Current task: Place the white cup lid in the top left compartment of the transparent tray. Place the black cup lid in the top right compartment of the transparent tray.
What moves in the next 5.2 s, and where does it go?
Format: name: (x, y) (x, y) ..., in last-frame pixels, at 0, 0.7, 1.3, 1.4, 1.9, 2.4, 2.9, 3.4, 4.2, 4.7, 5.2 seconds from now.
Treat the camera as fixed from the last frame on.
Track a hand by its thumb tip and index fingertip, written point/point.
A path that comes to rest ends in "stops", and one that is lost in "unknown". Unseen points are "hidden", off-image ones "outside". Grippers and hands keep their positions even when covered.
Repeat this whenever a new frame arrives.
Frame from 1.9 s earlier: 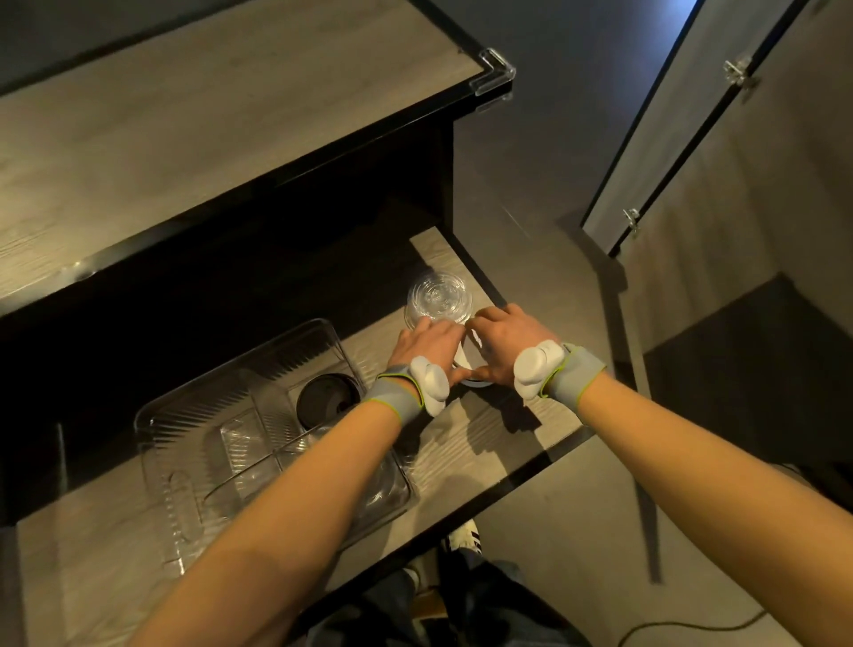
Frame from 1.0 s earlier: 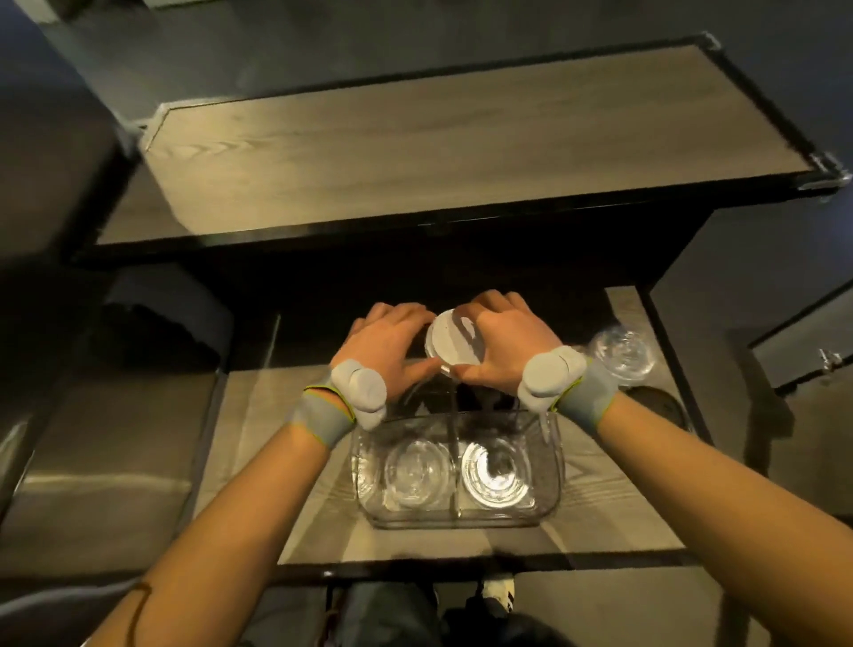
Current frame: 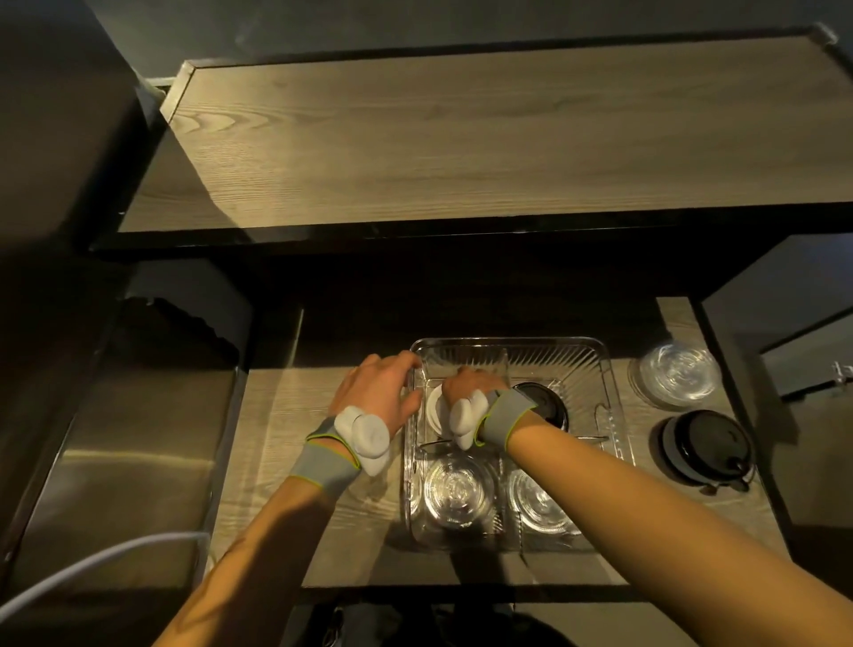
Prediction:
black cup lid: (712, 444) (711, 443) (711, 442) (710, 443) (724, 410) (585, 374) (540, 410) stops
white cup lid: hidden hidden hidden hidden hidden (721, 444) (721, 444) (721, 444) (721, 438) (726, 439) (635, 365)
left hand: (420, 385)/(418, 357) (643, 402)/(633, 368) (712, 455)/(707, 410) (708, 459)/(709, 414) (718, 425)/(733, 380) (569, 380)/(575, 326) (484, 371)/(476, 322) (508, 362)/(500, 317) (713, 456)/(713, 419) (714, 447)/(719, 417) (609, 378)/(612, 330)
right hand: (457, 394)/(455, 385) (648, 401)/(651, 362) (702, 468)/(722, 426) (698, 465)/(720, 425) (718, 435)/(739, 387) (585, 411)/(593, 345) (551, 415)/(564, 413) (537, 406)/(548, 378) (697, 453)/(718, 421) (710, 452)/(730, 416) (615, 396)/(636, 333)

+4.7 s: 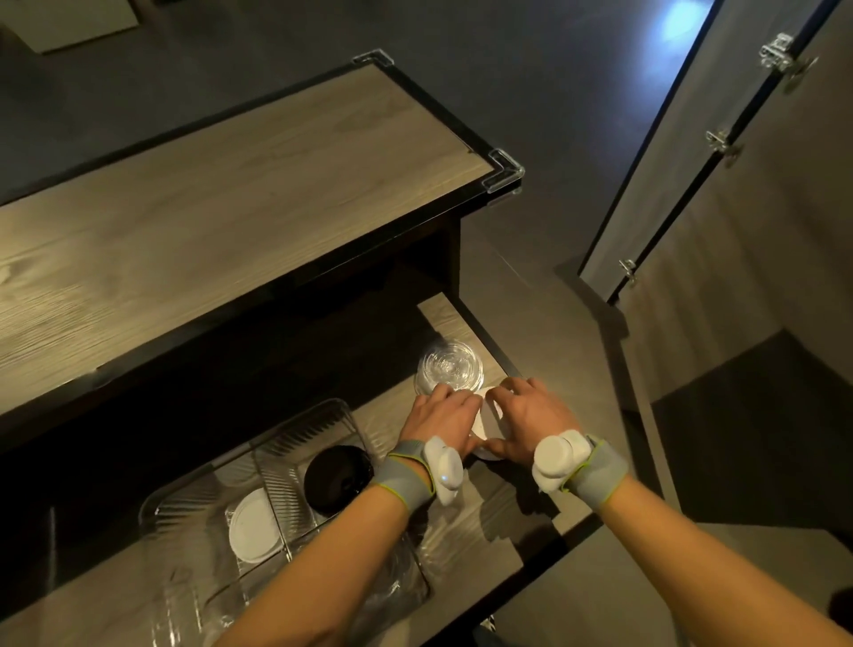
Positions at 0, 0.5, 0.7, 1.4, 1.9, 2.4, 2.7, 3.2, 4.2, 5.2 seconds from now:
white cup lid: (488, 419) (347, 419) (248, 481) (245, 532) (249, 529) (254, 525) (254, 525) (254, 525) hidden hidden
white cup lid: hidden hidden (481, 429) (481, 429) (481, 429) (480, 420) (482, 422) (449, 406) (237, 538) (257, 521)
left hand: (480, 434)/(478, 401) (334, 441)/(326, 389) (208, 475)/(199, 427) (152, 504)/(160, 485) (282, 422)/(287, 394) (473, 434)/(470, 403) (472, 436)/(475, 413) (441, 416)/(439, 381) (156, 512)/(176, 484) (447, 428)/(442, 399)
right hand: (475, 442)/(487, 395) (337, 461)/(343, 384) (239, 521)/(241, 440) (243, 506)/(253, 504) (291, 446)/(292, 415) (472, 442)/(484, 398) (473, 448)/(485, 409) (439, 434)/(449, 381) (251, 550)/(247, 516) (474, 439)/(480, 407)

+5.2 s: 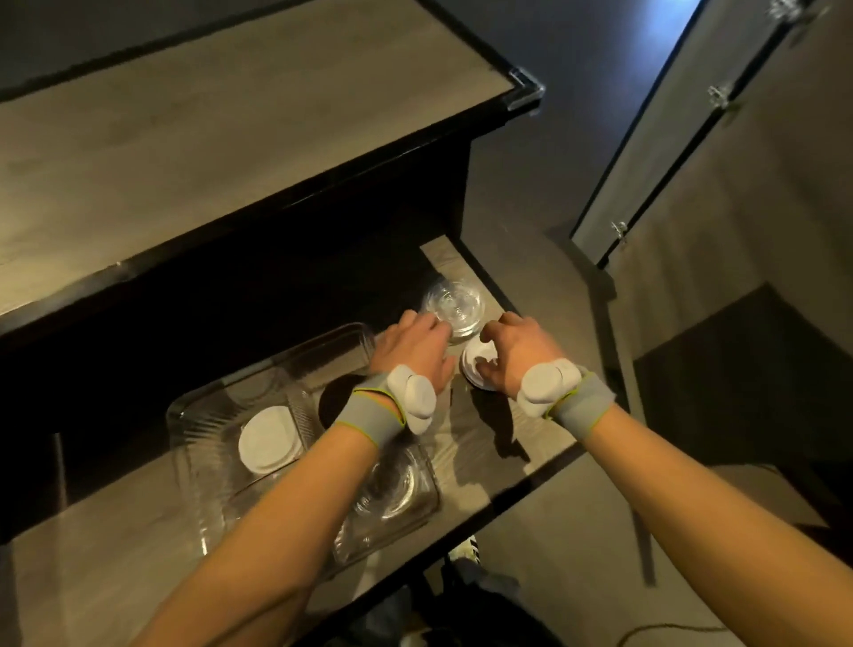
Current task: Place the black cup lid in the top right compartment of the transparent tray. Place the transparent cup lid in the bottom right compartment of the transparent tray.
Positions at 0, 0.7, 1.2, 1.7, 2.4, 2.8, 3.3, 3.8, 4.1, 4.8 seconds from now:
white cup lid: (485, 360) (493, 360) (482, 338) (303, 363) (265, 443) (270, 437) stops
black cup lid: hidden hidden hidden (489, 363) (489, 363) (489, 363) (489, 363) (487, 361) (489, 356) (339, 354)
left hand: (454, 351)/(448, 326) (489, 377)/(485, 340) (485, 359)/(482, 312) (276, 353)/(262, 318) (169, 403)/(180, 390) (194, 366)/(188, 341) (463, 348)/(456, 322) (475, 379)/(476, 342) (482, 373)/(480, 336) (302, 355)/(287, 316)
right hand: (478, 364)/(483, 337) (475, 385)/(488, 332) (475, 372)/(477, 305) (303, 404)/(311, 323) (253, 439)/(264, 417) (239, 437)/(247, 393) (471, 363)/(482, 327) (480, 384)/(488, 347) (483, 384)/(490, 341) (337, 390)/(333, 313)

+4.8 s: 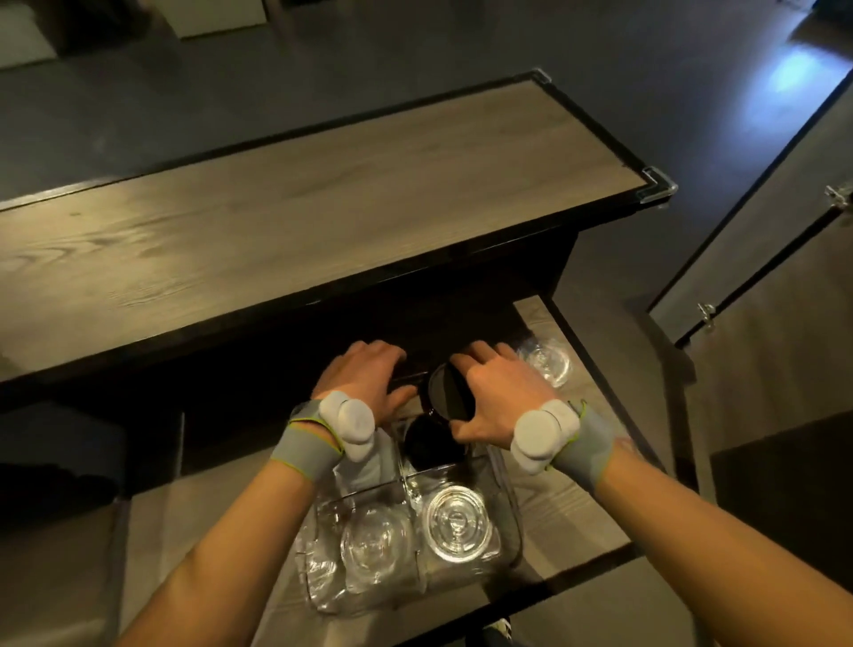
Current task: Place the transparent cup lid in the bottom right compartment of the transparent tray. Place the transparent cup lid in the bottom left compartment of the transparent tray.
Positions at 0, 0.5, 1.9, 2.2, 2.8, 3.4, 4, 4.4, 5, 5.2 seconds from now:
black cup lid: (452, 392) (430, 439) (442, 437) (442, 437) hidden hidden hidden hidden hidden hidden
black cup lid: hidden (569, 430) (575, 429) (579, 429) (474, 389) (431, 440) (441, 442) stops
left hand: (416, 387)/(405, 349) (373, 397)/(373, 374) (567, 429)/(564, 406) (571, 434)/(567, 405) (475, 391)/(468, 348) (404, 400)/(400, 371) (474, 364)/(469, 333) (537, 388)/(540, 349) (541, 387)/(540, 337) (546, 386)/(548, 327)
right hand: (448, 425)/(450, 354) (429, 457)/(436, 425) (566, 442)/(572, 413) (572, 452)/(578, 418) (464, 419)/(469, 356) (424, 456)/(429, 425) (481, 389)/(482, 367) (542, 393)/(555, 354) (538, 389)/(548, 343) (531, 384)/(549, 330)

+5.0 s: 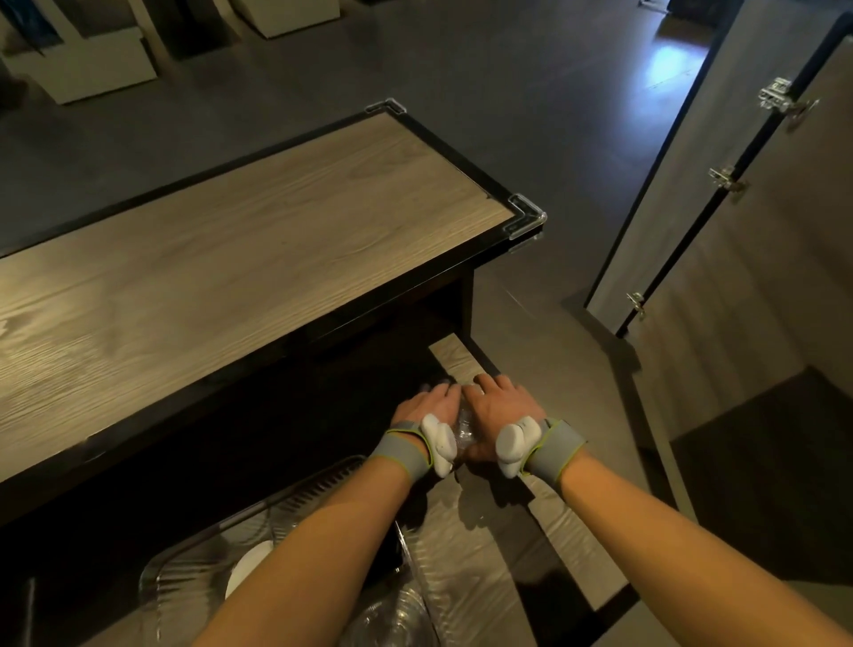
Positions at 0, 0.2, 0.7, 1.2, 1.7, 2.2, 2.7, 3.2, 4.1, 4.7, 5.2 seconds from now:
transparent cup lid: (467, 418) (462, 413) (391, 606) outside outside outside (389, 643) stops
transparent cup lid: hidden hidden (466, 427) (466, 427) (466, 427) (466, 427) (466, 427) (470, 422) (473, 425) (402, 471) outside
left hand: (465, 447)/(457, 386) (464, 454)/(457, 380) (315, 499)/(304, 445) (300, 525)/(289, 479) (300, 522)/(289, 479) (300, 522)/(288, 475) (430, 456)/(423, 409) (464, 457)/(463, 403) (467, 451)/(466, 400) (397, 515)/(390, 418) (173, 640)/(179, 564)
right hand: (461, 451)/(467, 391) (444, 458)/(458, 384) outside/(374, 562) outside/(331, 612) outside outside/(379, 628) (464, 483)/(466, 429) (473, 458)/(479, 400) (462, 456)/(471, 402) (380, 535)/(377, 416) outside

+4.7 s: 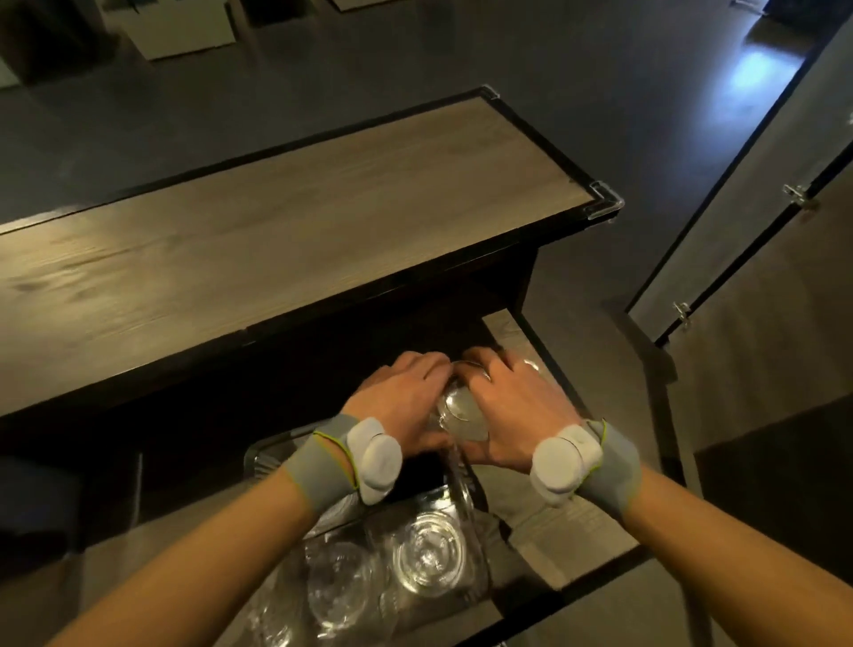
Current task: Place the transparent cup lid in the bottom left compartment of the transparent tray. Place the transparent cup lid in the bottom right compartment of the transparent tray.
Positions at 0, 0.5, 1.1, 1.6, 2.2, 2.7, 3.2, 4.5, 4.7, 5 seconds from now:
transparent cup lid: (462, 407) (330, 546) (329, 593) (344, 588) (339, 581) (339, 581) (339, 581) hidden hidden hidden
transparent cup lid: hidden (511, 387) (511, 387) (511, 387) (511, 387) (516, 391) (514, 382) (318, 602) (334, 592) (320, 602)
left hand: (458, 437)/(458, 361) (274, 501)/(277, 449) (268, 506)/(268, 463) (273, 497)/(274, 456) (492, 403)/(490, 367) (489, 416)/(509, 364) (512, 413)/(517, 347) (271, 514)/(268, 462) (269, 511)/(268, 461) (289, 484)/(289, 439)
right hand: (444, 448)/(448, 357) (313, 604)/(302, 515) (332, 642)/(316, 572) (324, 595)/(324, 567) (507, 419)/(514, 384) (512, 427)/(512, 369) (500, 413)/(512, 351) (334, 642)/(313, 568) (318, 586)/(325, 553) (325, 612)/(317, 571)

